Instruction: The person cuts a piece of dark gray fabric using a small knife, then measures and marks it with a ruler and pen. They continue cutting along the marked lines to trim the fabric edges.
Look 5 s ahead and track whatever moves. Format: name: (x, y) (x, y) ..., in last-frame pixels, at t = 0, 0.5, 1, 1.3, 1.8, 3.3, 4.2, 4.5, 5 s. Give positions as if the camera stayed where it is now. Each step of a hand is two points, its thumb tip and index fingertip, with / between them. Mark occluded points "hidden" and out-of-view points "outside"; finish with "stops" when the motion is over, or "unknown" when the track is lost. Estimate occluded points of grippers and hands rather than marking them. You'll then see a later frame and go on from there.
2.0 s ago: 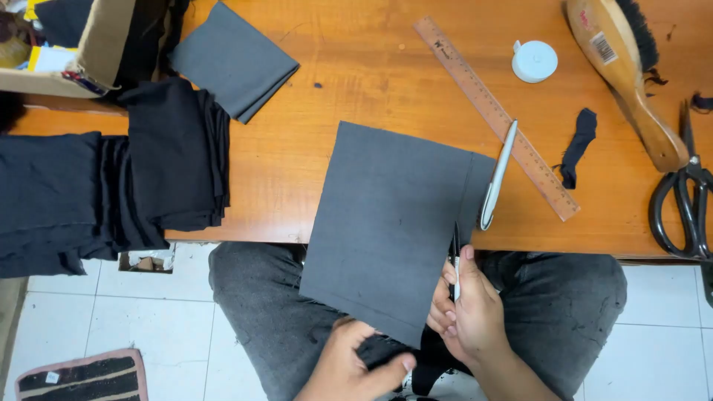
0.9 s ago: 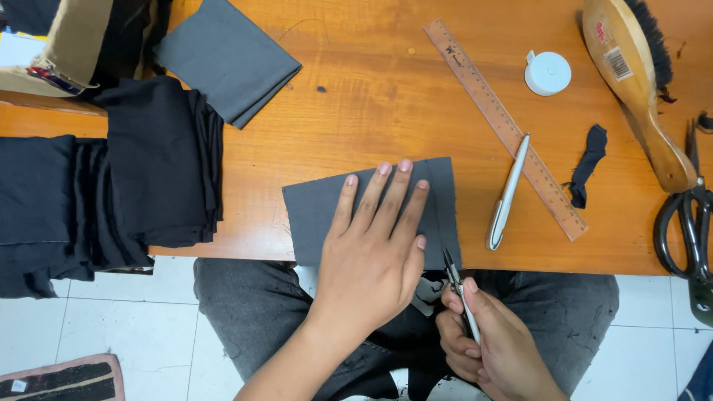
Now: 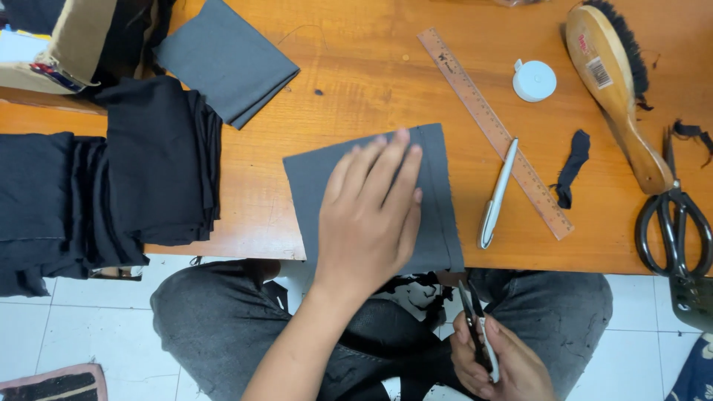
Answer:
dark gray fabric piece with marked lines: (373, 206) (378, 207) (381, 252) (382, 250) (385, 255) (385, 261) stops
small black and white thread snips: (478, 326) (486, 335) (465, 332) (459, 330) (448, 321) stops
left hand: (412, 188)/(418, 153) (420, 274)/(414, 282) (413, 323)/(398, 302) (420, 328)/(402, 296) (426, 335)/(403, 305) (428, 340)/(390, 299) (426, 343)/(381, 299) (425, 342)/(379, 302) (421, 343)/(375, 303)
right hand: (486, 315)/(464, 343) (492, 334)/(462, 343) (466, 318)/(448, 352) (463, 315)/(446, 350) (456, 306)/(438, 340) (454, 304)/(414, 318) (450, 304)/(443, 336) (452, 304)/(418, 321) (456, 305)/(411, 300)

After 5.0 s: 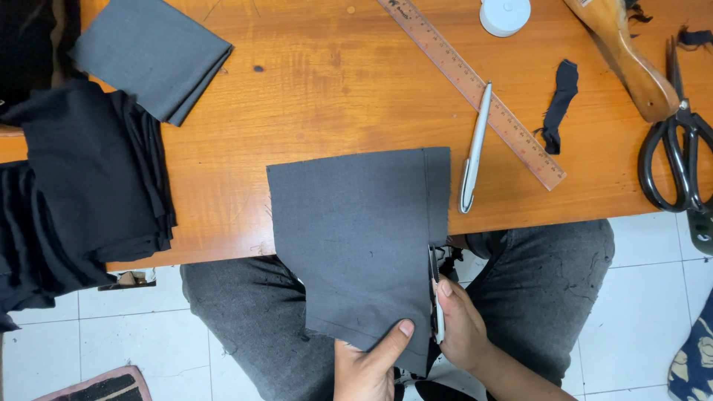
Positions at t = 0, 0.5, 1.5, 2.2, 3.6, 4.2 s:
dark gray fabric piece with marked lines: (362, 245) (361, 247) (366, 249) (369, 249) (364, 230) (363, 236)
small black and white thread snips: (437, 293) (438, 289) (440, 288) (443, 286) (456, 269) (454, 273)
left hand: (409, 321)/(363, 284) (412, 323)/(367, 284) (413, 328)/(370, 288) (414, 330)/(365, 290) (418, 244)/(396, 162) (398, 229)/(386, 169)
right hand: (444, 277)/(399, 276) (445, 275)/(401, 273) (446, 275)/(404, 291) (449, 272)/(408, 293) (462, 255)/(448, 290) (456, 259)/(454, 305)

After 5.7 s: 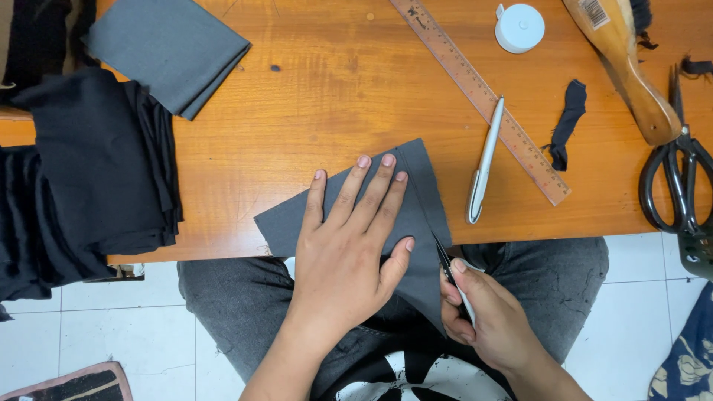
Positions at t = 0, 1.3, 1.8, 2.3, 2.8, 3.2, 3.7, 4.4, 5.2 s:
small black and white thread snips: (452, 276) (449, 271) (450, 275) (449, 278) (449, 278) (448, 277) (447, 274) (445, 268) (443, 265)
left hand: (411, 238)/(403, 175) (410, 236)/(402, 174) (411, 247)/(396, 182) (411, 246)/(396, 190) (410, 247)/(396, 189) (410, 245)/(397, 190) stops
right hand: (454, 263)/(454, 306) (451, 254)/(448, 300) (455, 261)/(450, 307) (453, 262)/(451, 306) (453, 262)/(451, 307) (451, 258)/(451, 304) (451, 257)/(451, 303) (450, 253)/(450, 300) (447, 248)/(446, 296)

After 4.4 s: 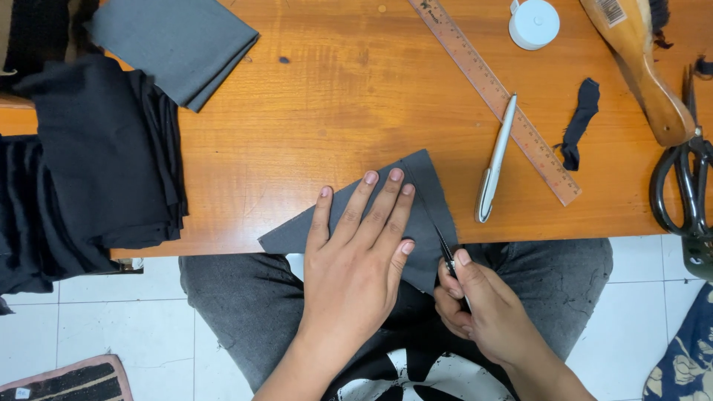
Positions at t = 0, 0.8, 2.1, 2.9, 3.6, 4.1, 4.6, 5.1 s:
left hand: (409, 238)/(410, 187) (409, 240)/(413, 189) (411, 241)/(413, 189) (409, 240)/(413, 189) (409, 242)/(413, 192) (410, 244)/(415, 202) stops
right hand: (458, 252)/(457, 299) (455, 246)/(453, 295) (453, 244)/(454, 293) (453, 239)/(452, 288) (451, 237)/(451, 287) (454, 249)/(452, 298) (453, 245)/(452, 295) (453, 241)/(448, 289)

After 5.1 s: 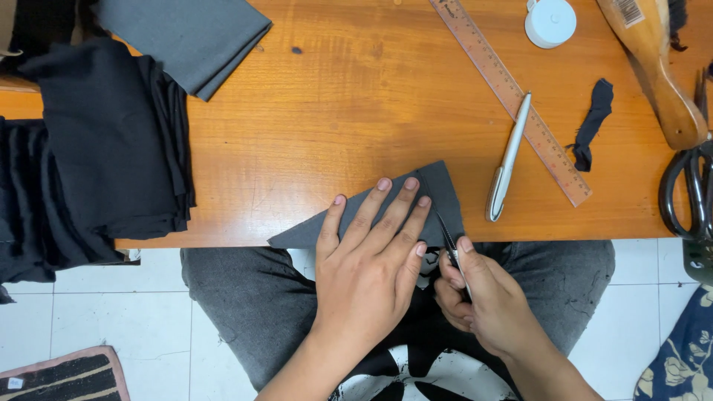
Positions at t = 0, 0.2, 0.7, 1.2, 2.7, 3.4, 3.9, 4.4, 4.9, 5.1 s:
dark gray fabric piece with marked lines: (390, 222) (390, 222) (389, 223) (389, 221) (396, 224) (396, 223) (397, 224) (403, 226) stops
small black and white thread snips: (455, 257) (455, 257) (454, 257) (452, 253) (455, 265) (453, 265) (451, 261) (454, 273) (452, 267) (451, 267)
left hand: (421, 239)/(428, 197) (421, 239)/(427, 197) (420, 240)/(425, 197) (420, 240)/(425, 198) (424, 241)/(428, 215) (425, 242)/(428, 216) (427, 243)/(431, 217) (428, 251)/(434, 228) stops
right hand: (462, 239)/(456, 288) (462, 238)/(457, 289) (461, 237)/(457, 289) (460, 235)/(457, 284) (462, 246)/(457, 296) (462, 247)/(455, 296) (460, 242)/(455, 292) (462, 253)/(456, 302) stops

